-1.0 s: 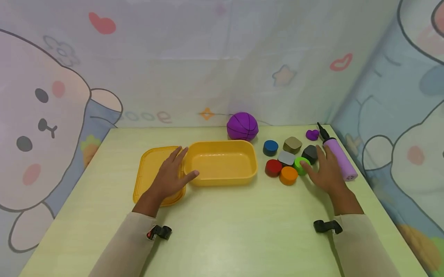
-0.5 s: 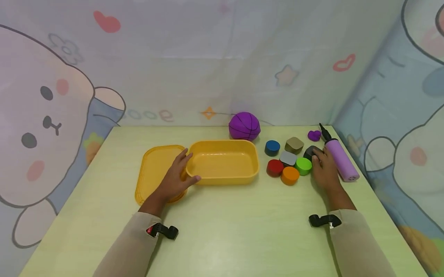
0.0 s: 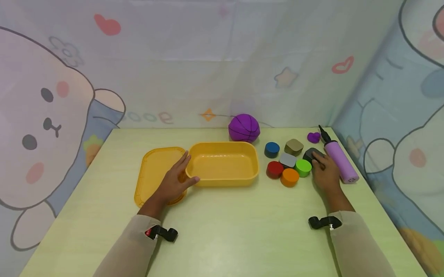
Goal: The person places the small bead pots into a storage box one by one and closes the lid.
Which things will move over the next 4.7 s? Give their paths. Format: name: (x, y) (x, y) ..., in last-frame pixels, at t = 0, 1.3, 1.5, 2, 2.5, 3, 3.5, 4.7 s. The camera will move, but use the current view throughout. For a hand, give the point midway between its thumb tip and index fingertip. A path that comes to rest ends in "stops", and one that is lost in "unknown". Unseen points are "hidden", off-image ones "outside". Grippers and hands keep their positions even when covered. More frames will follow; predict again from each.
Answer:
dark gray square bead pot: (312, 155) (296, 144) (286, 145) (260, 147) (236, 151) (216, 155) (205, 159) (200, 158)
right hand: (307, 154) (292, 146) (284, 147) (260, 150) (237, 151) (216, 154) (207, 158) (205, 156)

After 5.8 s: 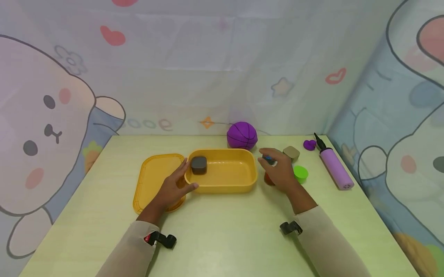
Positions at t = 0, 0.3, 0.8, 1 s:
right hand: (255, 154) (272, 153) (289, 153) (290, 153)

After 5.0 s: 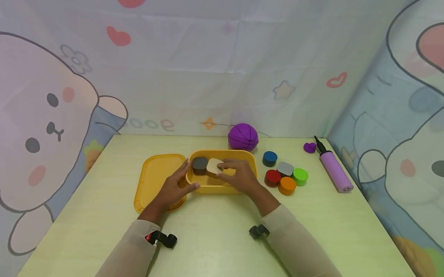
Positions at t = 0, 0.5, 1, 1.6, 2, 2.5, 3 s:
gold square bead pot: (215, 168) (207, 172) (205, 177) (201, 177) stops
right hand: (216, 168) (209, 171) (208, 175) (209, 175) (207, 175) (211, 167) (234, 160)

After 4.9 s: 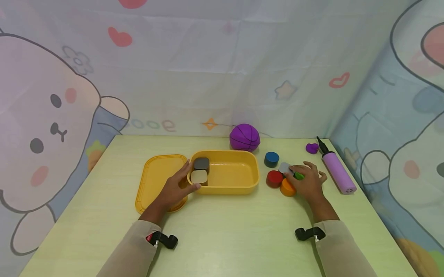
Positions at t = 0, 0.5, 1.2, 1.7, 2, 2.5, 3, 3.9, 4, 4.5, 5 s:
silver square bead pot: (286, 169) (286, 168) (287, 165) (286, 162) (282, 161) (271, 159) (253, 157) (233, 161) (232, 162) (227, 165) (221, 167)
right hand: (282, 168) (282, 167) (285, 164) (284, 162) (281, 162) (270, 160) (253, 158) (233, 161) (231, 161) (227, 166) (220, 166)

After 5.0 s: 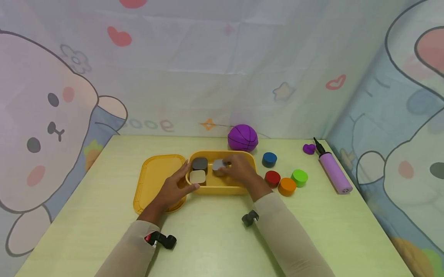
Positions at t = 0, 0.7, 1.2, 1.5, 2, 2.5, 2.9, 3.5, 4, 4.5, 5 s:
right hand: (219, 166) (215, 166) (218, 165) (225, 158) (245, 155) (260, 158) (268, 160) (269, 171) (267, 176) (267, 175) (268, 172)

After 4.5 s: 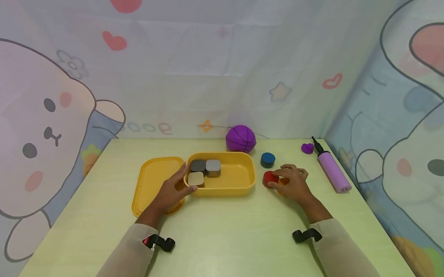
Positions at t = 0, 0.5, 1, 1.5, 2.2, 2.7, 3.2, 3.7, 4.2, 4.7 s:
red round bead pot: (270, 178) (270, 174) (269, 170) (260, 161) (232, 169) (223, 172) (216, 178) (217, 179) (214, 179) (212, 179)
right hand: (265, 176) (266, 172) (266, 170) (256, 162) (231, 169) (221, 173) (216, 177) stops

